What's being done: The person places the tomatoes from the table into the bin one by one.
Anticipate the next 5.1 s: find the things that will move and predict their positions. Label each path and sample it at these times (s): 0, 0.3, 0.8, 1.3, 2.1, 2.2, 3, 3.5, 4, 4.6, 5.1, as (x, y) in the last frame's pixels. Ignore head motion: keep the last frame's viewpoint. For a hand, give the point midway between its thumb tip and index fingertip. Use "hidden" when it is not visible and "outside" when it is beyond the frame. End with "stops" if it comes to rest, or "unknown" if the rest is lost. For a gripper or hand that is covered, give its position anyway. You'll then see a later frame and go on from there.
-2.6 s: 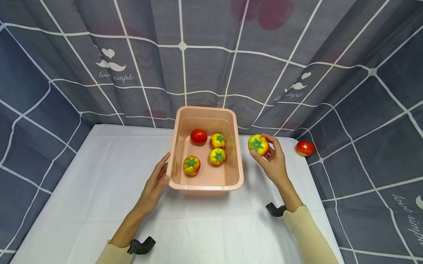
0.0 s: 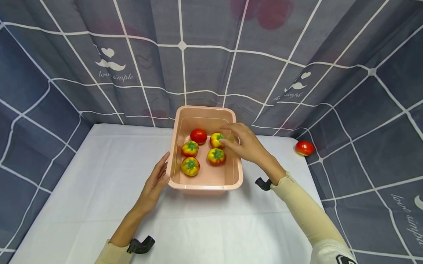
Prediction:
red tomato: (305, 148) (305, 148) (305, 148) (305, 148) (305, 146) (305, 146) (303, 148) (300, 147) (289, 148) (273, 151) (266, 155)
right hand: (218, 135) (229, 133) (254, 132) (284, 132) (307, 143) (305, 144) (304, 147) (302, 146) (289, 147) (273, 152) (266, 155)

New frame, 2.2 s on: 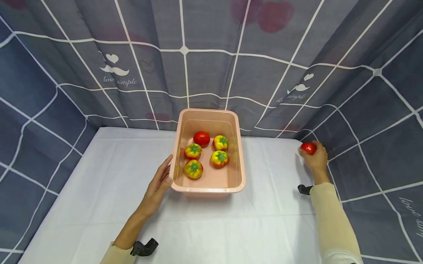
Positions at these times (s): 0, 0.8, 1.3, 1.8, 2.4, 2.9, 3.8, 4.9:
red tomato: (308, 148) (306, 150) (303, 150) (291, 150) (275, 154) (268, 157) (247, 143) (211, 143)
right hand: (310, 146) (309, 149) (306, 148) (293, 149) (276, 154) (269, 157) (250, 142) (211, 143)

